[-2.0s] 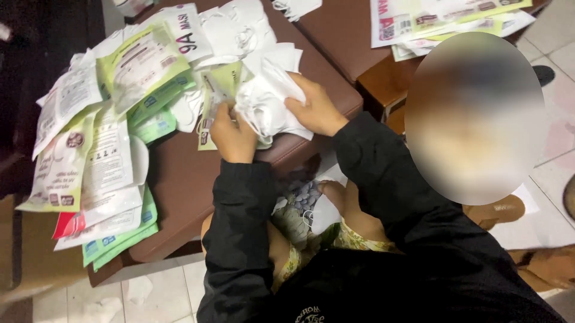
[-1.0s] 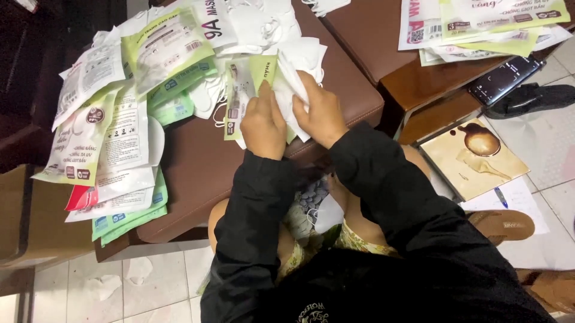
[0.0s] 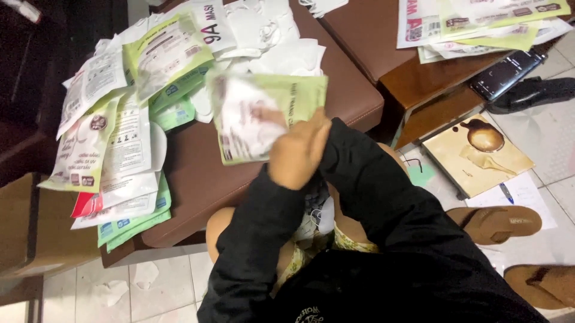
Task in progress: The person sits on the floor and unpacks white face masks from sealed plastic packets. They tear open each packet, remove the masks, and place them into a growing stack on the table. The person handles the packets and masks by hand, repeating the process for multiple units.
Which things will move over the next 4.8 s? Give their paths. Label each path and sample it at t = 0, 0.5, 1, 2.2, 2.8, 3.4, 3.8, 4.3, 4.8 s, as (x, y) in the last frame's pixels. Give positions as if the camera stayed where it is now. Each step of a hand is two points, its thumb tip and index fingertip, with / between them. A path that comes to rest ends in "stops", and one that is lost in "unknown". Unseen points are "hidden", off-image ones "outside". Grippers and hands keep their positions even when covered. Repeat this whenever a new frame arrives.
green and white mask packet: (268, 117) (282, 146) (247, 114) (241, 94) (180, 108) (158, 69) (154, 59) stops
bundle of white face masks: (250, 121) (272, 161) (254, 133) (261, 101) (217, 111) hidden hidden hidden hidden
stack of white face masks: hidden hidden hidden hidden hidden (233, 130) (238, 130) (239, 112) (223, 108)
left hand: (323, 126)/(315, 112) (256, 114)/(260, 117) (217, 106)/(218, 97) (226, 126)/(222, 110) (179, 114)/(175, 102) (145, 126)/(150, 119) (171, 113)/(174, 107) (246, 135)/(230, 103) (210, 116)/(194, 107)
right hand: (270, 126)/(271, 114) (278, 120)/(272, 116) (261, 81)/(262, 68) (283, 49)/(279, 47) (237, 110)/(233, 95) (189, 37)/(186, 30) (250, 110)/(247, 83) (242, 98)/(238, 91) (296, 58)/(314, 36)

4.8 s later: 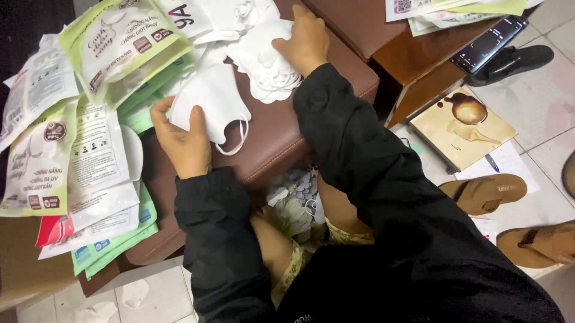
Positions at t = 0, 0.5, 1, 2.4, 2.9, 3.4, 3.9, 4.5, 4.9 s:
stack of white face masks: (209, 99) (205, 104) (213, 112) (224, 105) (219, 113) (223, 107) (211, 102) (207, 98) (219, 117)
white face mask: (268, 47) (230, 42) (217, 103) hidden hidden hidden hidden hidden hidden
white face mask: hidden hidden hidden (267, 52) (241, 59) (230, 91) (217, 91) hidden hidden
white face mask: hidden hidden hidden hidden hidden hidden hidden (250, 32) (229, 87)
left hand: (193, 111)/(173, 101) (181, 101)/(188, 96) (202, 108)/(167, 87) (200, 112)/(207, 101) (194, 97)/(204, 94) (194, 100)/(205, 93) (176, 105)/(191, 94) (185, 110)/(167, 93) (185, 99)/(200, 92)
right hand: (277, 41)/(294, 17) (254, 33)/(258, 27) (280, 34)/(288, 17) (284, 42)/(287, 33) (251, 43)/(255, 20) (233, 60)/(231, 55) (237, 96)/(227, 77) (271, 13)/(266, 6) (239, 62)/(238, 57)

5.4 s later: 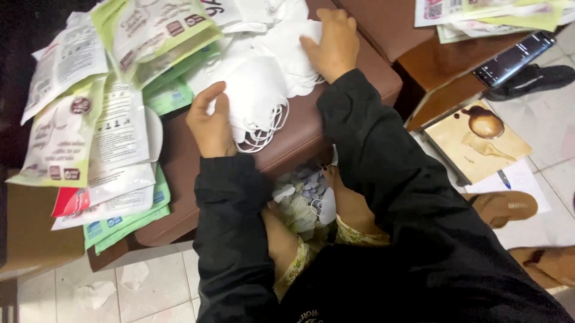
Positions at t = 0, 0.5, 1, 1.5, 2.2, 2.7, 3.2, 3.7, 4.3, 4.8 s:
stack of white face masks: (254, 97) (250, 96) (249, 100) (251, 92) (248, 92) (247, 91) (237, 83) (240, 86) (235, 74) (228, 88)
white face mask: (295, 49) (283, 25) (244, 85) (250, 81) hidden hidden hidden hidden hidden hidden
white face mask: hidden hidden hidden (292, 48) (302, 30) (250, 88) hidden hidden hidden hidden
left hand: (223, 96)/(223, 86) (224, 93)/(225, 86) (227, 93)/(222, 86) (225, 93)/(212, 82) (220, 97)/(219, 86) (228, 90)/(209, 77) (231, 87)/(179, 69) (232, 92)/(180, 72) (175, 90)/(198, 81) (167, 99)/(199, 77)
right hand: (303, 35)/(316, 14) (307, 10)/outside (277, 40)/(278, 23) (312, 45)/(316, 19) outside (241, 78)/(259, 38) (240, 79)/(246, 47) (252, 65)/(247, 38) (253, 95)/(245, 77) (247, 106)/(241, 87)

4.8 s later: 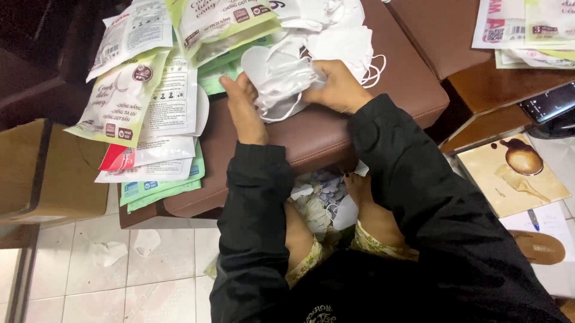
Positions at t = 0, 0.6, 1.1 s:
left hand: (226, 80)/(255, 65) (295, 99)/(279, 78) (285, 79)/(272, 64)
right hand: (295, 99)/(292, 80) (295, 101)/(294, 73) (298, 86)/(292, 62)

